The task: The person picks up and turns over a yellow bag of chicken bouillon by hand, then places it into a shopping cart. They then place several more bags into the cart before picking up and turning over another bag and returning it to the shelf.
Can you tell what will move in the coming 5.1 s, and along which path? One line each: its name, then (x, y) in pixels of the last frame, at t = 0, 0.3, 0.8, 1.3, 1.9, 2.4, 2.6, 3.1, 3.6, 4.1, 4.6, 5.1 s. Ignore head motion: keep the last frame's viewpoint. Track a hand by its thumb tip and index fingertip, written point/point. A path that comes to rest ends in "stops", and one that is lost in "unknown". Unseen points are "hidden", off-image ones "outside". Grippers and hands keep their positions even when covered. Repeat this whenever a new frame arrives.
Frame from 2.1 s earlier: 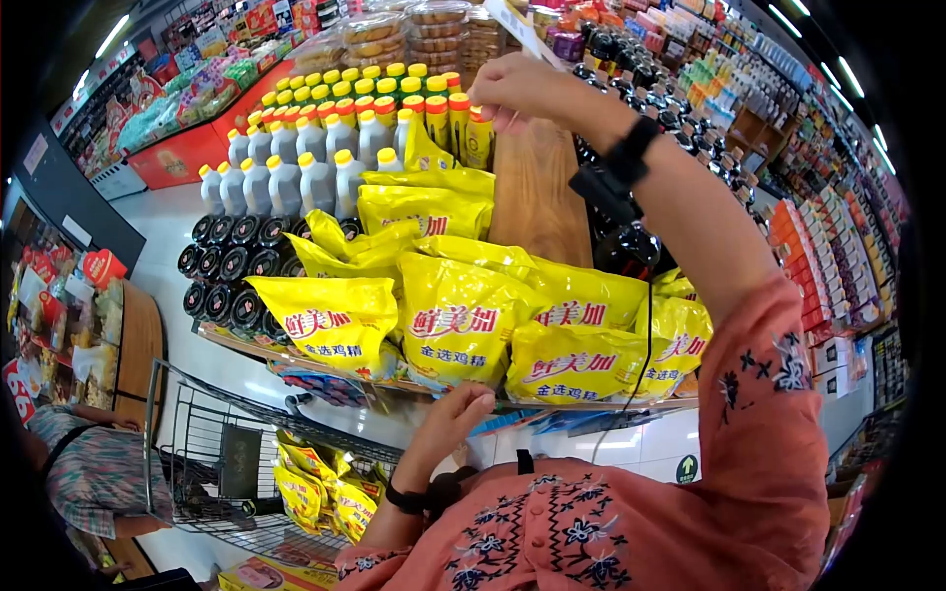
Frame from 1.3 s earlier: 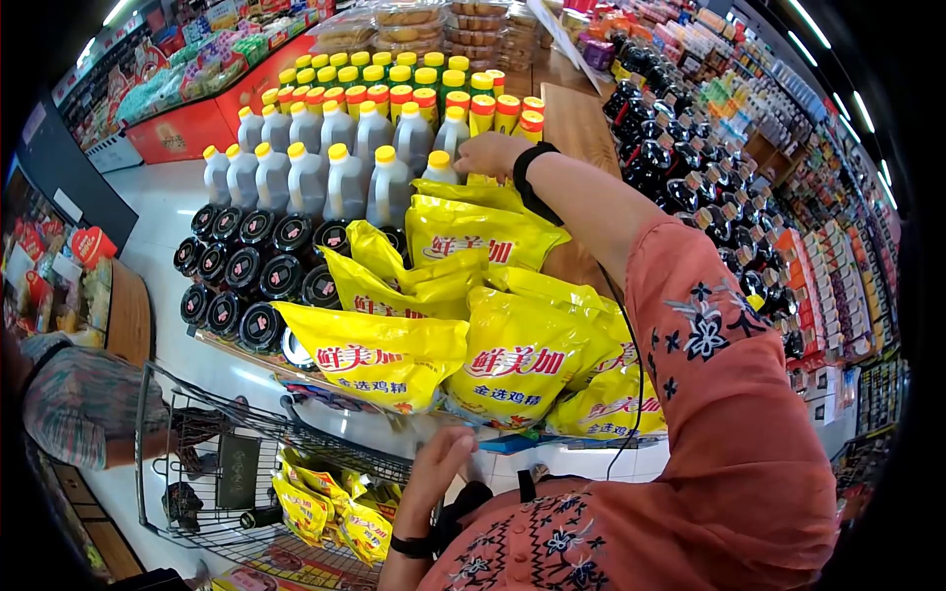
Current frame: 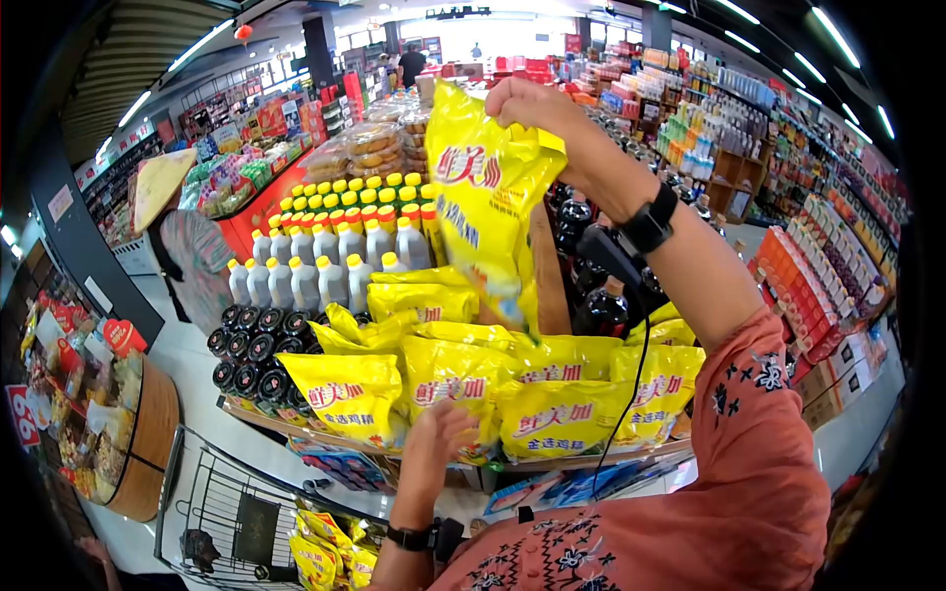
yellow chicken bouillon bag: (488, 199) (535, 344) (582, 406) (578, 441) (613, 456) (627, 456) (627, 456) (624, 462) (598, 493) (575, 516) (576, 515) (567, 522)
left hand: (423, 415)/(452, 405) (441, 435)/(481, 396) (523, 496)/(525, 461) (533, 541)/(525, 509) (551, 559)/(530, 521) (564, 554)/(539, 518) (559, 556)/(537, 518) (552, 561)/(534, 522) (515, 570)/(508, 538) (486, 584)/(479, 555) (494, 583)/(486, 557) (477, 581)/(478, 554)
right hand: (498, 114)/(488, 115) (596, 257)/(573, 252) (620, 321)/(602, 323) (661, 320)/(621, 346) (705, 399)/(683, 386) (725, 404)/(706, 388) (726, 406)/(707, 389) (718, 412)/(704, 399) (672, 458)/(672, 445) (654, 472)/(648, 468) (655, 469)/(648, 465) (657, 481)/(656, 483)

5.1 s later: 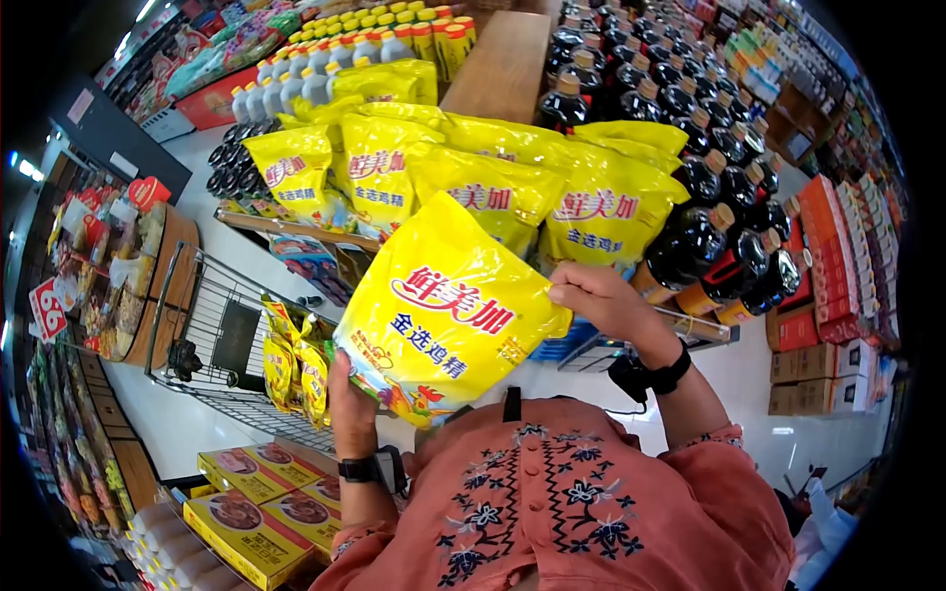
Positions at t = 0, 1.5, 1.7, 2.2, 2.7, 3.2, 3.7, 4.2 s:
yellow chicken bouillon bag: (443, 313) (304, 368) (307, 369) (292, 376) (304, 374) (304, 367) (305, 375) (302, 377)
left hand: (335, 352)/(358, 330) (274, 395)/(285, 392) (281, 395)/(293, 391) (287, 413)/(296, 402) (310, 415)/(320, 410) (318, 398)/(310, 394) (323, 386)/(305, 400) (323, 401)/(318, 401)
right hand: (553, 293)/(556, 299) (334, 338)/(335, 341) (332, 340)/(334, 343) (288, 335)/(289, 337) (308, 348)/(307, 343) (310, 330)/(313, 326) (317, 173)/(335, 161) (307, 172)/(320, 165)

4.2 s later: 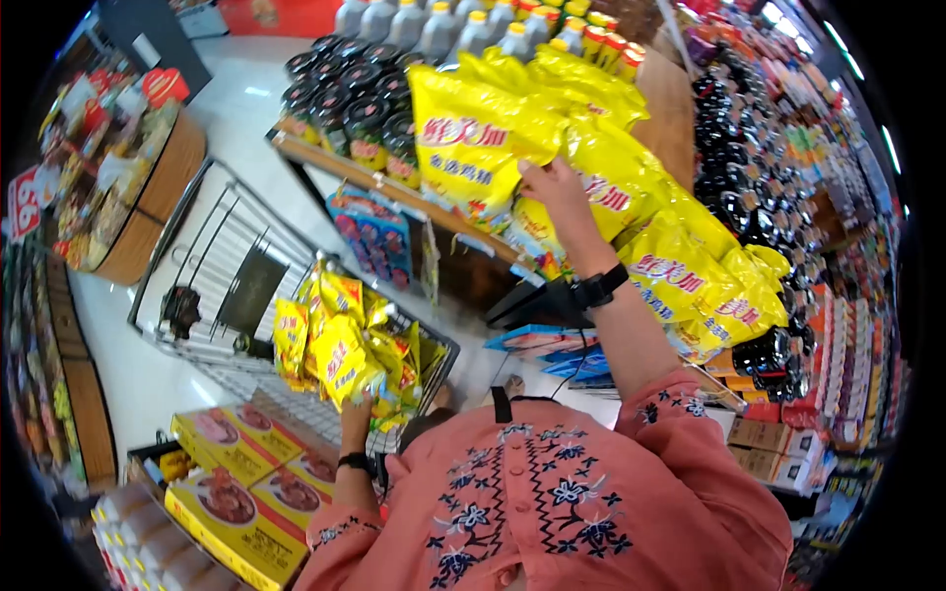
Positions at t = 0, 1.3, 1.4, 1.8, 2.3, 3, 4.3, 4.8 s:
yellow chicken bouillon bag: (476, 148) (350, 386) (346, 386) (350, 389) (338, 386) (393, 371) hidden hidden
yellow chicken bouillon bag: (594, 199) (594, 199) (594, 199) (594, 199) (594, 199) (594, 199) (567, 207) (532, 156)
left hand: (372, 399)/(359, 395) (322, 424)/(340, 404) (329, 427)/(343, 411) (368, 421)/(352, 415) (383, 432)/(336, 412) (508, 269)/(483, 233) (587, 185)/(572, 180) (553, 160)/(535, 152)
right hand: (526, 162)/(526, 154) (356, 341)/(350, 339) (355, 347)/(348, 347) (370, 380)/(367, 363) (373, 392)/(364, 372) (587, 326)/(574, 321) (680, 326)/(667, 323) (673, 328)/(660, 323)

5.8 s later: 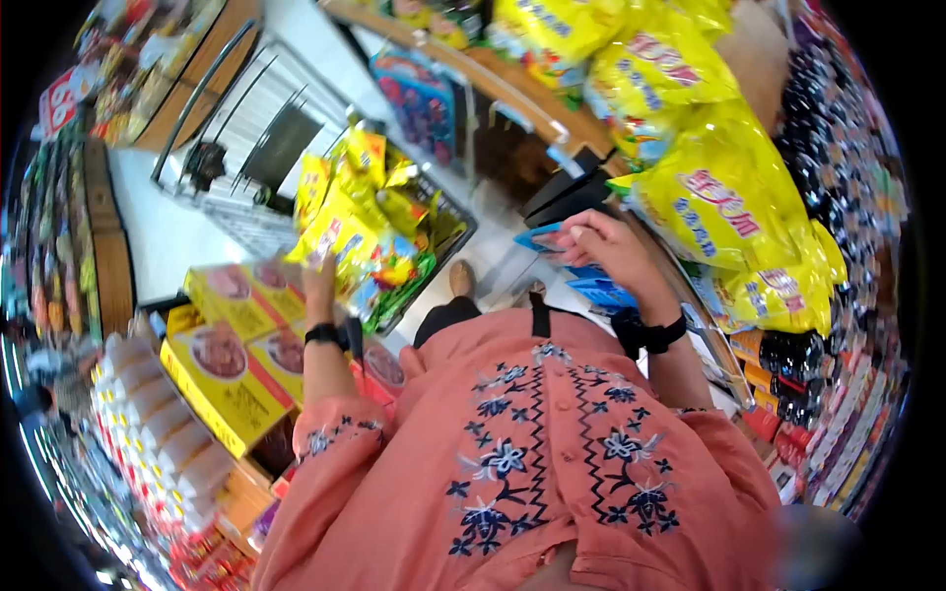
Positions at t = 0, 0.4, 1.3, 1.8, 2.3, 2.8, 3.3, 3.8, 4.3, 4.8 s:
yellow chicken bouillon bag: (352, 244) (330, 238) (330, 238) (330, 238) hidden hidden hidden hidden hidden hidden
yellow chicken bouillon bag: (709, 202) (709, 202) (738, 208) (444, 201) (338, 246) (368, 210) (374, 203) (330, 218) stops
yellow chicken bouillon bag: (650, 81) (650, 81) (650, 81) (650, 81) (650, 81) (650, 81) (650, 81) (652, 80) (670, 90) (686, 92)
left hand: (327, 257)/(319, 258) (510, 151)/(494, 120) (728, 152)/(717, 141) (357, 196)/(375, 185) (308, 258)/(308, 253) (338, 224)/(334, 226) (319, 225)/(310, 227) (342, 192)/(337, 186) (358, 204)/(356, 198) (391, 213)/(387, 203)
right hand: (575, 231)/(564, 230) (681, 262)/(667, 257) (711, 285)/(722, 264) (517, 264)/(508, 230) (391, 234)/(401, 227) (454, 175)/(461, 167) outside (690, 42)/(698, 41) (712, 53)/(719, 56) (771, 55)/(769, 60)

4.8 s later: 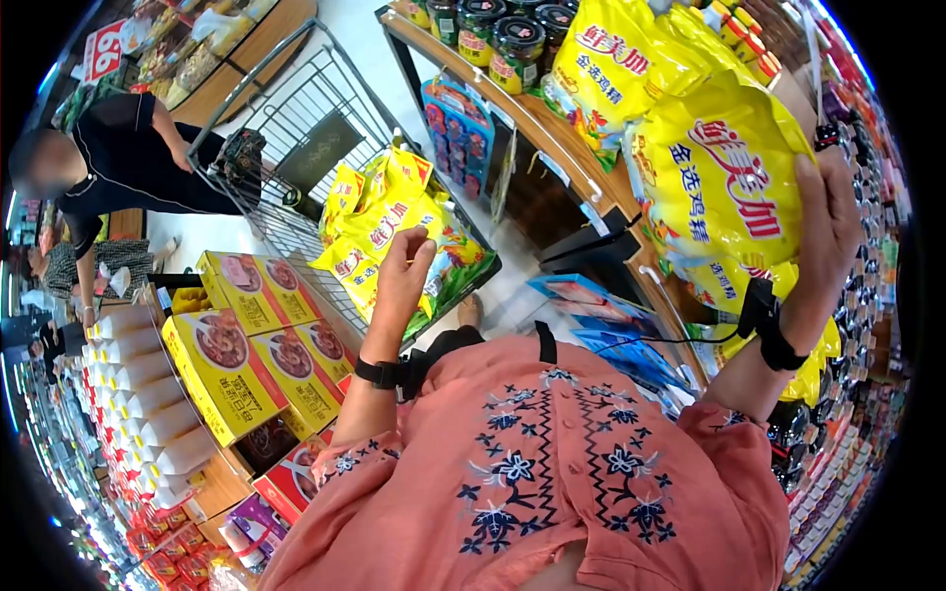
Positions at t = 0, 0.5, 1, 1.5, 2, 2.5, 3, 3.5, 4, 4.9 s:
yellow chicken bouillon bag: (720, 180) (438, 181) stops
yellow chicken bouillon bag: (609, 71) (609, 71) (609, 71) (609, 71) (613, 75) (614, 88) (531, 116) (383, 246) (370, 264) (365, 246)
yellow chicken bouillon bag: (646, 54) (646, 54) (646, 54) (646, 54) (646, 54) (646, 54) (646, 54) (646, 54) (646, 54) (630, 73)
left hand: (430, 244)/(426, 234) (388, 203)/(408, 201) (422, 204)/(398, 183) (424, 212)/(404, 184) (414, 223)/(390, 202) (419, 233)/(397, 210) (414, 237)/(408, 214) (358, 282)/(362, 273) (350, 292)/(352, 289) (386, 274)/(354, 257)
right hand: (800, 159)/(798, 163) (454, 130)/(475, 140) (484, 166)/(476, 168) (606, 129)/(610, 128) (636, 96)/(644, 95) (640, 99)/(644, 106) (583, 101)/(577, 89) (396, 208)/(393, 209) (408, 276)/(413, 268) (652, 107)/(664, 106)

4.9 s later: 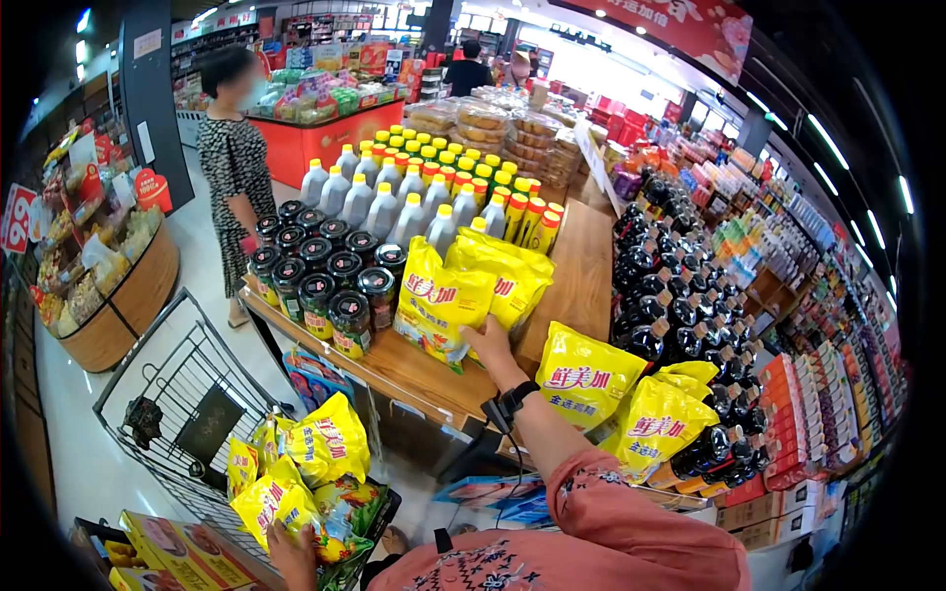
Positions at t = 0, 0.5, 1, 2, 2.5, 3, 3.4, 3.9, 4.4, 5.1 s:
yellow chicken bouillon bag: (281, 510) (277, 505) (293, 520) (290, 530) (277, 532) (268, 529) (261, 525) (254, 504) (255, 516) (253, 520)
yellow chicken bouillon bag: (440, 303) (415, 322) (434, 340) (340, 448) (338, 451) (306, 480) (308, 481) (316, 472) stops
yellow chicken bouillon bag: (506, 284) (506, 284) (506, 284) (506, 284) (506, 284) (506, 284) (506, 284) (506, 284) (483, 299) (477, 304)
left hand: (309, 530)/(276, 521) (308, 534)/(281, 526) (291, 539)/(262, 539) (258, 549)/(257, 549) (242, 546)/(245, 547) (243, 545)/(235, 546) (268, 543)/(248, 538) (251, 500)/(235, 489) (280, 492)/(266, 479) (286, 509)/(271, 497)
right hand: (463, 328)/(473, 320) (444, 344)/(446, 327) (457, 353)/(458, 353) (360, 427)/(352, 424) (358, 432)/(351, 429) (324, 454)/(318, 454) (343, 458)/(351, 452) (477, 323)/(487, 315) (512, 297)/(527, 289) (509, 299)/(520, 300)

